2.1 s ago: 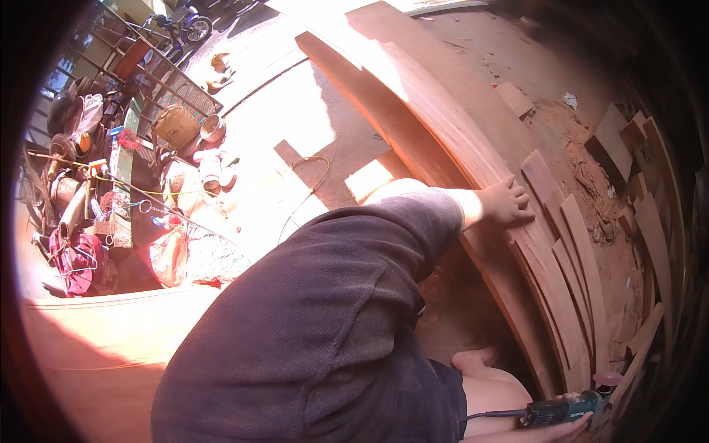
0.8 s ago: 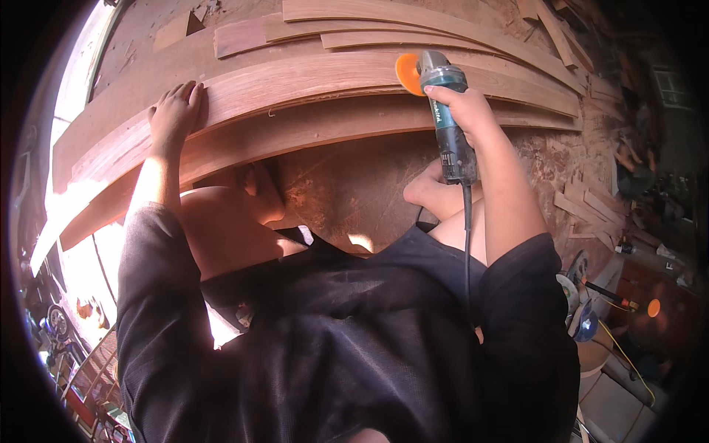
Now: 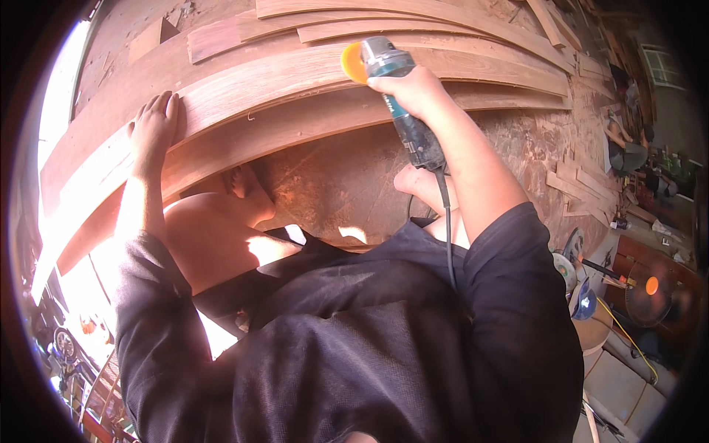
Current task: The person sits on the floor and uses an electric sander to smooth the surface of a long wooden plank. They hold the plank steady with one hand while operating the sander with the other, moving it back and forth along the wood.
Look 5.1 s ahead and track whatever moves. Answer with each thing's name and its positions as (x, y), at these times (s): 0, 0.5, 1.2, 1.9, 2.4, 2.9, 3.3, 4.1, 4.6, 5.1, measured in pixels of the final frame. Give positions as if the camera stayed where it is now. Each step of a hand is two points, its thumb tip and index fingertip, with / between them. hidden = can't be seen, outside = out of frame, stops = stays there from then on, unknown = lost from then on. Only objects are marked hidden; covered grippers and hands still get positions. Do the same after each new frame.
teal electric sander with orange disc: (401, 102) (340, 112) (334, 101) (348, 104) (413, 116) (390, 119) (322, 117) (326, 109) (391, 92) (406, 90)
right hand: (371, 85)/(387, 84) (312, 108)/(335, 94) (305, 94)/(329, 85) (319, 94)/(346, 86) (385, 95)/(399, 96) (365, 107)/(382, 102) (290, 112)/(314, 102) (298, 105)/(327, 93) (361, 70)/(376, 71) (373, 66)/(389, 70)

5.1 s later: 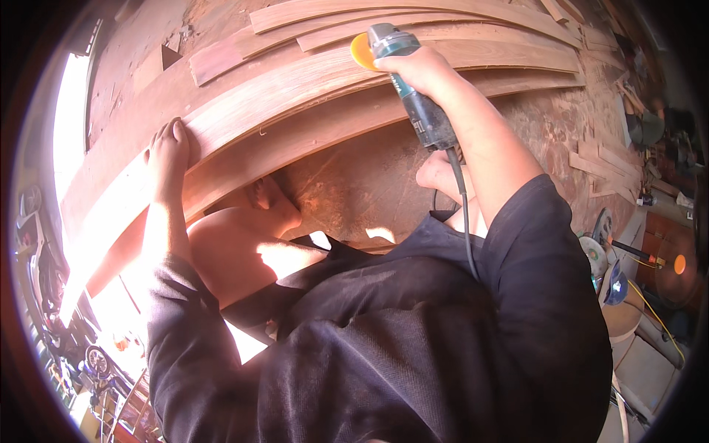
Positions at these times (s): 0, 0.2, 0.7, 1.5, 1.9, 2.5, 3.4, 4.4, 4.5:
teal electric sander with orange disc: (412, 86) (377, 90) (421, 91) (550, 133) (582, 166) (579, 168) (576, 173) (586, 179) (583, 176)
long wooden plank: (208, 124) (210, 122) (211, 122) (198, 131) (307, 45) (334, 71) (352, 73) (420, 13) (401, 11)
left hand: (176, 124)/(175, 119) (177, 123)/(178, 118) (178, 122)/(177, 117) (191, 164)/(187, 122) (365, 50)/(373, 7) (357, 99)/(368, 62) (244, 147)/(235, 101) (481, 22)/(478, 2) (453, 41)/(454, 30)
right hand: (375, 66)/(393, 68) (340, 75)/(359, 71) (389, 69)/(400, 72) (566, 109)/(547, 101) (612, 166)/(587, 149) (609, 164)/(582, 148) (603, 171)/(581, 155) (609, 180)/(588, 153) (608, 180)/(585, 154)

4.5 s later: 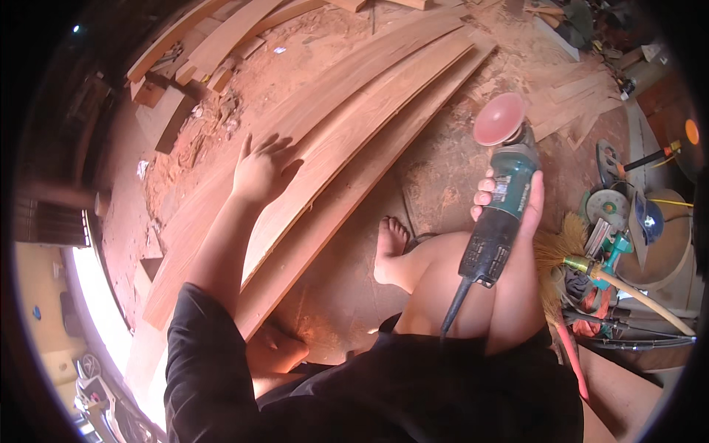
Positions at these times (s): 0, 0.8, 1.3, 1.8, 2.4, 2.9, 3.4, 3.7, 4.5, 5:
teal electric sander with orange disc: (503, 199) (470, 194) (489, 200) (498, 198) (501, 199) (496, 208) (511, 190) (517, 181) (470, 197) (478, 198)
long wooden plank: (260, 153) (182, 263) (255, 159) (316, 90) (286, 119) stops
long wooden plank: (310, 172) (310, 172) (310, 172) (310, 172) (310, 172) (256, 234) (242, 249) (222, 285) (217, 276) (225, 268)
left hand: (297, 163)/(294, 149) (166, 308)/(165, 295) (160, 243)/(160, 250) (203, 175)/(192, 181) (225, 307)/(201, 281) (261, 269)/(240, 248) (257, 265)/(231, 249) (227, 307)/(197, 297) (206, 297)/(193, 303) (196, 285)/(195, 292)
right hand: (541, 172)/(491, 171) (506, 166)/(462, 172) (534, 163)/(482, 171) (538, 166)/(492, 173) (543, 172)/(497, 175) (540, 168)/(489, 174) (547, 169)/(501, 159) (543, 169)/(503, 144) (508, 156)/(444, 156) (516, 152)/(454, 159)

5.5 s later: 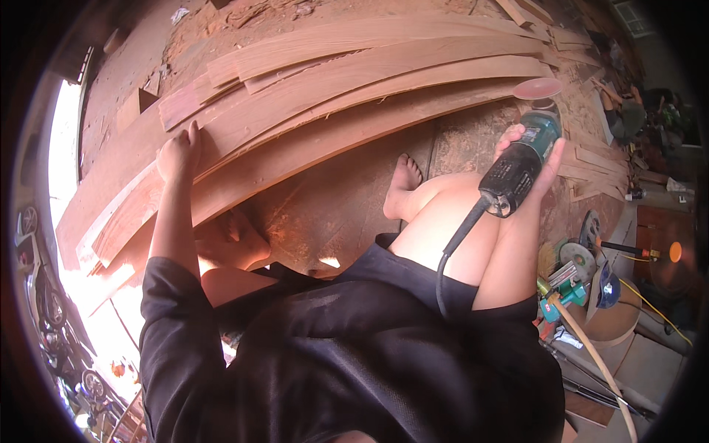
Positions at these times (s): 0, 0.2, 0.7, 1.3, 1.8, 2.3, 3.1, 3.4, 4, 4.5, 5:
teal electric sander with orange disc: (523, 157) (521, 163) (518, 159) (526, 170) (523, 170) (520, 170) (541, 170) (543, 155) (518, 139) (423, 104) (340, 115)
long wooden plank: (266, 111) (267, 110) (311, 81) (354, 59) (351, 64) (355, 70) (224, 116) (211, 132) (333, 79) (260, 109) (246, 116)
left hand: (194, 124)/(190, 142) (191, 125)/(185, 145) (291, 110)/(276, 78) (293, 97)/(288, 63) (308, 100)/(302, 68) (313, 101)/(313, 77) (201, 165)/(187, 133) (232, 148)/(220, 113) (326, 110)/(315, 86) (153, 164)/(142, 154) (164, 154)/(158, 143)
right hand: (565, 140)/(524, 126) (566, 144)/(524, 131) (562, 149)/(523, 134) (565, 165)/(532, 147) (563, 168)/(531, 149) (562, 168)/(530, 148) (567, 170)/(543, 148) (568, 157)/(543, 134) (552, 128)/(516, 107) (427, 62)/(405, 73) (311, 103)/(328, 104)

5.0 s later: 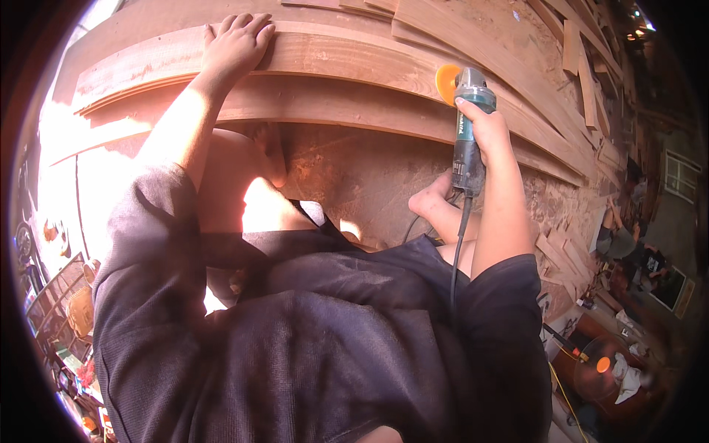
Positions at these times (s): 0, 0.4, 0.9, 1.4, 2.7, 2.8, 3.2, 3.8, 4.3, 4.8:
teal electric sander with orange disc: (470, 127) (400, 107) (457, 123) (469, 118) (366, 93) (373, 98) (457, 128) (414, 121) (355, 100) (350, 92)
left hand: (267, 29)/(263, 13) (257, 24)/(254, 11) (256, 25)/(254, 12) (255, 26)/(254, 14) (246, 17)/(240, 6) (231, 10)/(228, 3) (460, 115)/(446, 110) (429, 83)/(406, 104) (344, 59)/(335, 91) (338, 49)/(340, 78)
right hand: (459, 100)/(462, 109) (377, 89)/(393, 86) (442, 95)/(449, 100) (453, 89)/(463, 96) (339, 74)/(363, 71) (349, 82)/(370, 76) (468, 94)/(453, 96) (436, 84)/(406, 90) (358, 57)/(342, 81) (353, 46)/(336, 68)

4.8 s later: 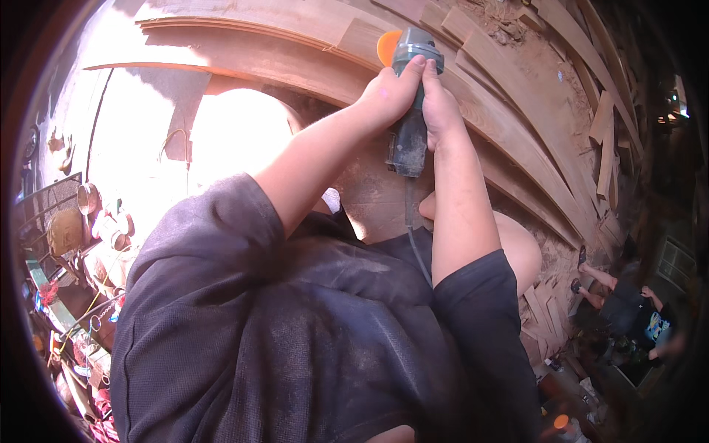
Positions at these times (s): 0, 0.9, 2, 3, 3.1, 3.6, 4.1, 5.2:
teal electric sander with orange disc: (412, 100) (412, 108) (435, 129) (420, 118) (391, 104) (397, 109) (395, 103) (413, 97)
left hand: (417, 58)/(404, 84) (412, 65)/(394, 93) (449, 93)/(417, 116) (429, 77)/(402, 101) (393, 62)/(382, 92) (403, 69)/(386, 94) (395, 61)/(383, 88) (419, 55)/(403, 80)
right hand: (431, 60)/(404, 75) (426, 67)/(401, 91) (456, 97)/(428, 111) (440, 81)/(410, 95) (405, 65)/(388, 92) (412, 69)/(395, 91) (412, 61)/(392, 90) (432, 58)/(404, 79)

